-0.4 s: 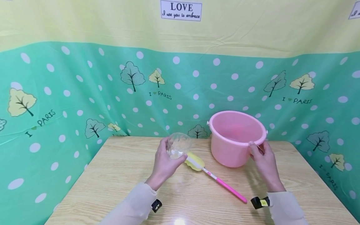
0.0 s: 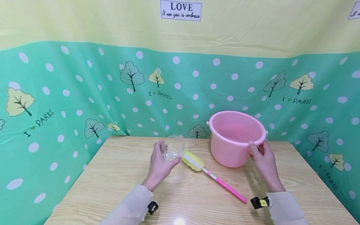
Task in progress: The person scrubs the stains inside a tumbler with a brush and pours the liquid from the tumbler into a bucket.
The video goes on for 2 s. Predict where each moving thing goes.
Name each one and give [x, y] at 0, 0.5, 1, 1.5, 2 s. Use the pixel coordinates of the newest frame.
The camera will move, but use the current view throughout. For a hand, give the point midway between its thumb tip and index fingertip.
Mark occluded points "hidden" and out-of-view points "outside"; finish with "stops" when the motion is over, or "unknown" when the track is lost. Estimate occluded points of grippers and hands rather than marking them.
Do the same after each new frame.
clear glass tumbler: [173, 148] [168, 151] [167, 155] [166, 157] [166, 159]
left hand: [170, 150] [166, 152] [164, 155] [163, 158] [162, 158]

